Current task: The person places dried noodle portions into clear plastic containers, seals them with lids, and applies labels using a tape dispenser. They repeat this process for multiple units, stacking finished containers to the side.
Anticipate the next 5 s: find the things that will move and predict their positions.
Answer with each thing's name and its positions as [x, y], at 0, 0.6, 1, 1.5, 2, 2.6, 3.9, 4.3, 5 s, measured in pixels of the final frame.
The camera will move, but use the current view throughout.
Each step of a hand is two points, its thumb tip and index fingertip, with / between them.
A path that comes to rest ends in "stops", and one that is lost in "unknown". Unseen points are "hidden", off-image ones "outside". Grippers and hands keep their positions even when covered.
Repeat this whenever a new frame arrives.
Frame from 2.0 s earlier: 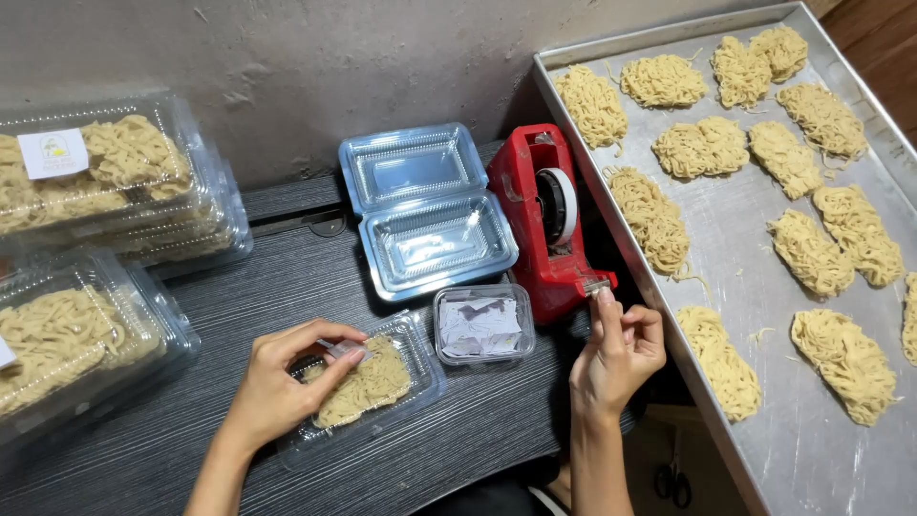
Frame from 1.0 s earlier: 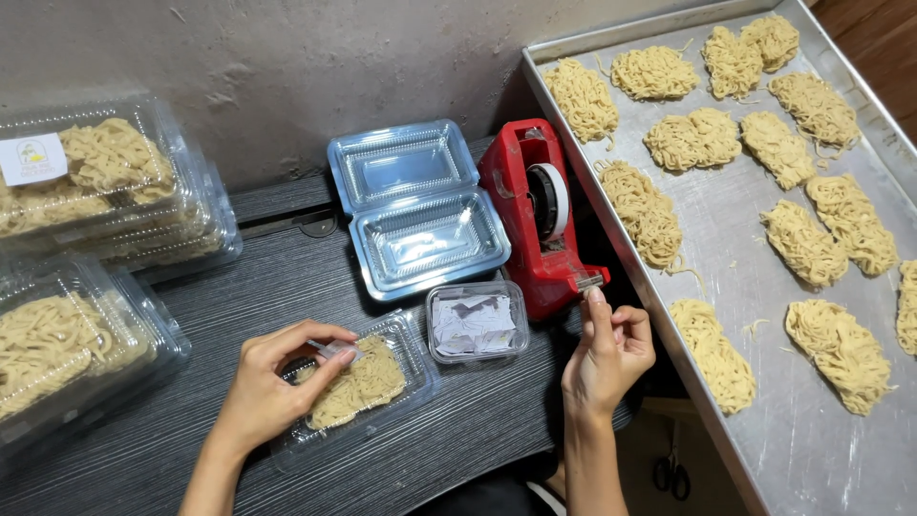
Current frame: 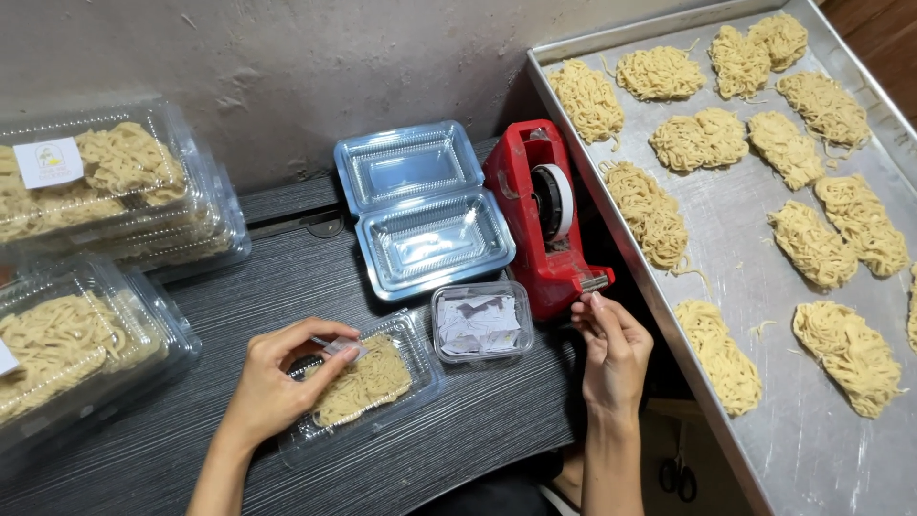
small white paper label: [338, 345] [340, 348] [342, 347] [319, 348] [320, 347] [315, 336] [338, 336] stops
piece of clear tape: [593, 292] [592, 293] [577, 318] [372, 361] [360, 348] [350, 351] [355, 349] stops
left hand: [354, 356]/[361, 337] [354, 359]/[360, 338] [354, 359]/[358, 335] [341, 353]/[341, 309] [342, 345]/[345, 329] [333, 341]/[335, 304] [338, 336]/[341, 322] stops
right hand: [595, 303]/[586, 297] [591, 292]/[586, 304] [581, 319]/[573, 319] [379, 364]/[374, 367] [362, 351]/[359, 358] [356, 349]/[355, 353] [359, 348]/[361, 355] [359, 348]/[362, 358] [365, 344]/[366, 354]

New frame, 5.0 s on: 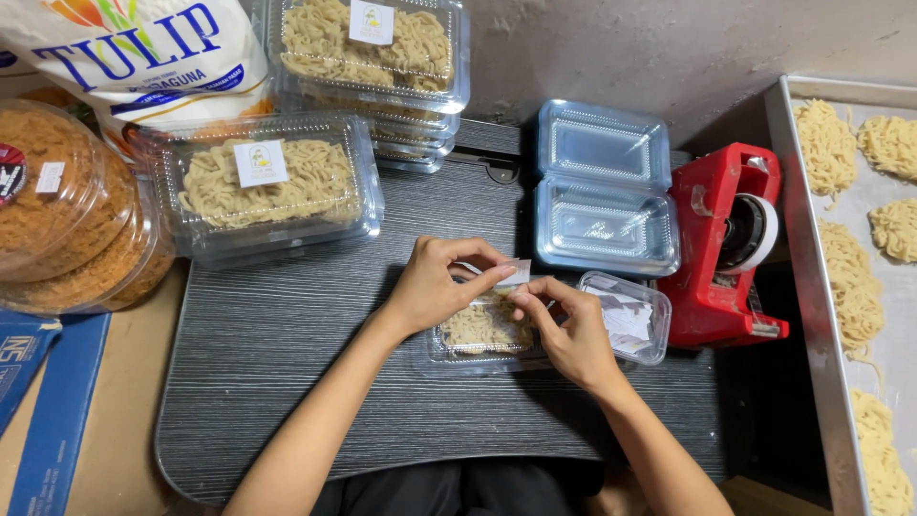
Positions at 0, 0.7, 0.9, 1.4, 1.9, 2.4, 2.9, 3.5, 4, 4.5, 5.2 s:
small white paper label: [512, 272] [495, 247] [498, 251] [503, 261] [501, 259] [514, 266] [514, 271] [515, 276] [514, 275] [499, 315] [497, 322]
piece of clear tape: [510, 291] [511, 288] [512, 286] [513, 281] [526, 280] [521, 285] [520, 286] [518, 286] hidden hidden hidden
left hand: [509, 273]/[514, 264] [491, 242]/[501, 237] [496, 250]/[506, 243] [501, 262]/[513, 255] [498, 254]/[509, 253] [508, 270]/[512, 259] [505, 276]/[509, 267] [508, 281]/[509, 272] [508, 277]/[514, 264] [501, 310]/[514, 273] [500, 313]/[513, 243]
right hand: [516, 291]/[511, 301] [517, 288]/[507, 286] [515, 287]/[508, 288] [518, 289]/[514, 292] [527, 284]/[525, 283] [521, 288]/[516, 292] [517, 291]/[516, 292] [515, 290]/[516, 294] [532, 290]/[555, 254] [504, 323]/[532, 274] [502, 357]/[519, 317]

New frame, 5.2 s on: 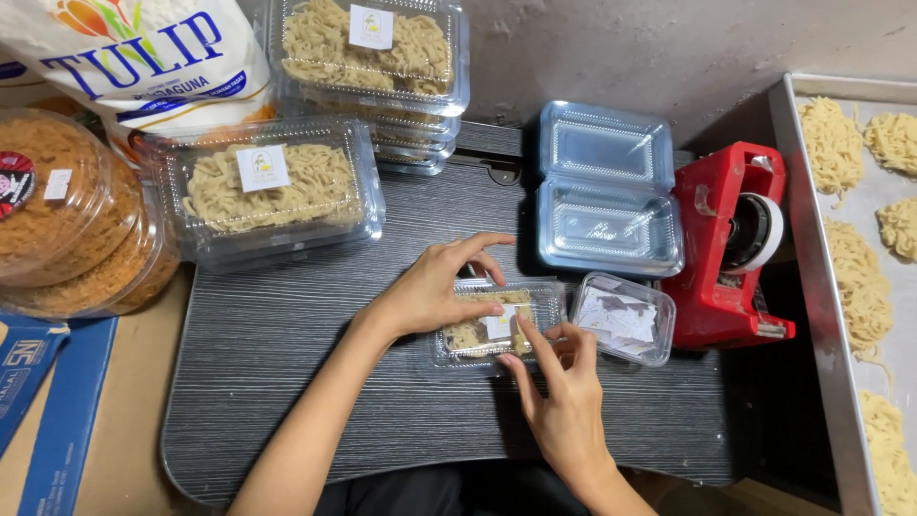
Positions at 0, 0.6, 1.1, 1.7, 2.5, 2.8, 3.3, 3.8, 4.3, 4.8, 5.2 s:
left hand: [503, 314]/[516, 244] [500, 311]/[514, 247] [498, 310]/[515, 252] [502, 309]/[516, 258] stops
right hand: [506, 358]/[523, 317] [496, 364]/[516, 326] [476, 363]/[484, 325] [462, 365]/[487, 324] [462, 367]/[488, 324] [462, 367]/[488, 326] [462, 367]/[490, 326] [499, 374]/[520, 327] [498, 368]/[517, 341] [492, 368]/[511, 330] [468, 378]/[481, 350]

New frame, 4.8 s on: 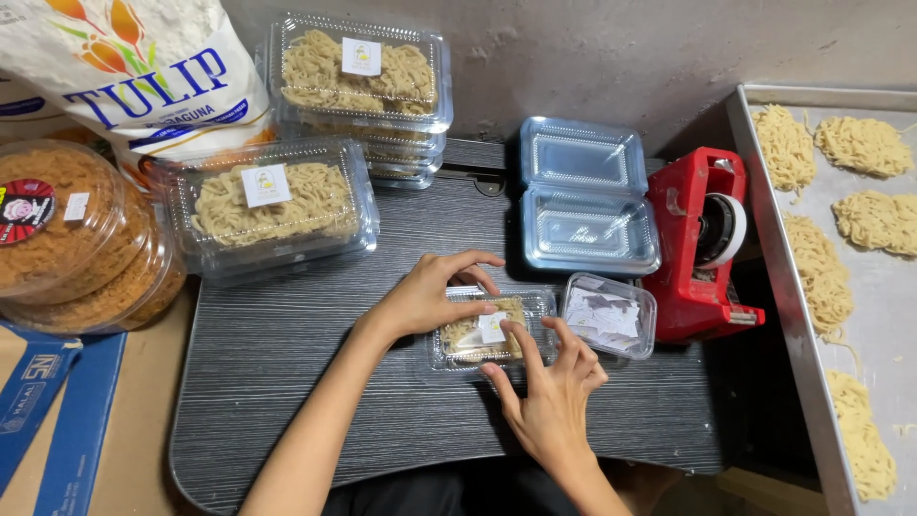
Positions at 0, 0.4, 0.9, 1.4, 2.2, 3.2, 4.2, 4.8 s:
clear clamshell container of noodles: [489, 331] [490, 331] [483, 339] [483, 340] [346, 190] [252, 170] stops
small white paper label: [493, 328] [494, 328] [487, 334] [484, 331] [347, 181] [250, 153] stops
left hand: [493, 310]/[507, 266] [491, 313]/[506, 266] [484, 319]/[491, 267] [466, 301]/[489, 270] [34, 208]/[145, 138] [132, 178]/[165, 154] [146, 183]/[165, 147] [166, 207]/[165, 151]
right hand: [487, 366]/[504, 329] [465, 377]/[477, 350] [529, 375]/[550, 346] [517, 346]/[531, 327] [387, 192]/[408, 153] [284, 144]/[323, 138] [385, 55]/[443, 65] [425, 75]/[470, 70]

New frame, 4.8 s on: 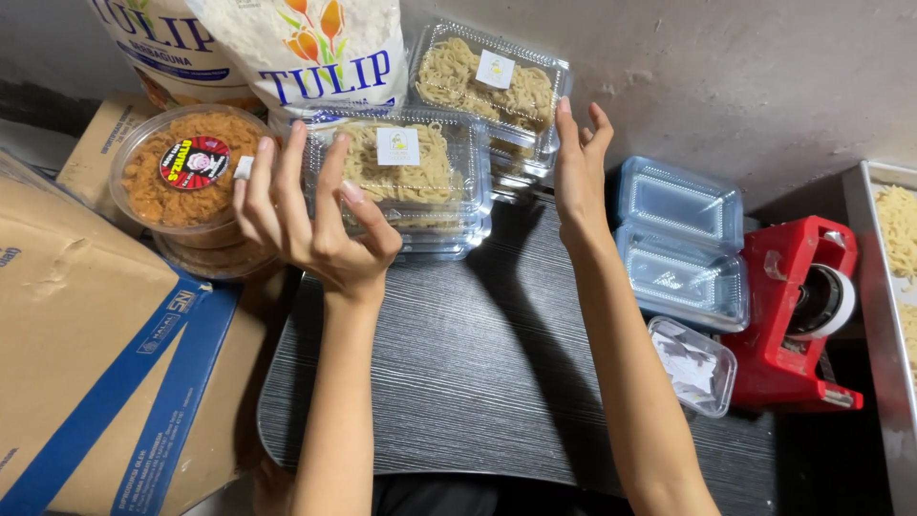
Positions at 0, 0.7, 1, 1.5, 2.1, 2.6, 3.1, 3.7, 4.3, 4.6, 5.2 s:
empty clear clamshell container: hidden hidden hidden hidden hidden hidden [701, 263] [690, 246] [651, 256] [627, 267] [578, 296]
empty clear clamshell container: hidden hidden hidden hidden [706, 239] [704, 240] [711, 241] [707, 242] [716, 236] [704, 262] [696, 231]
left hand: [341, 187]/[342, 137] [569, 289]/[563, 283] [641, 272]/[624, 226] [621, 267]/[629, 246] [626, 284]/[633, 260] [623, 286]/[631, 259] [656, 304]/[663, 248] [657, 320]/[637, 240] [611, 279]/[625, 256] [598, 292]/[624, 268] [522, 358]/[564, 292]
right hand: [565, 104]/[594, 104] [634, 308]/[639, 284] [652, 318]/[652, 296] [664, 302]/[660, 290] [672, 298]/[667, 289] [687, 292]/[681, 282] [704, 285]/[713, 269] [692, 300]/[687, 293] [760, 286]/[763, 275] [730, 308]/[722, 288] [703, 280]/[698, 277]

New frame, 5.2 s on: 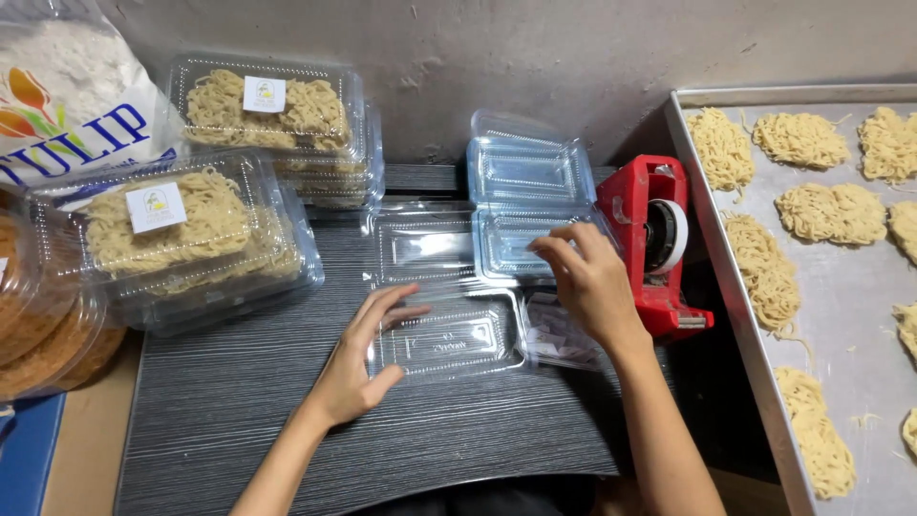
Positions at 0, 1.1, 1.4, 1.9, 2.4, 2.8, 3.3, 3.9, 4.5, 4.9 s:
empty clear clamshell container: [437, 294] [406, 302] stops
empty clear clamshell container: [536, 198] [535, 210] [519, 218] stops
dried noodle portion: hidden hidden outside outside outside outside outside outside outside [722, 437]
left hand: [389, 373]/[416, 295] [374, 343]/[362, 308] [359, 342]/[362, 319] [610, 344]/[602, 344] [796, 405]/[782, 381] [833, 409]/[788, 382] outside outside outside [678, 437]/[691, 375]
right hand: [543, 246]/[537, 245] [524, 276]/[520, 266] [529, 264]/[529, 257] [806, 339]/[789, 327] [804, 471]/[867, 450] [812, 470]/[889, 455] outside outside outside [748, 433]/[710, 385]

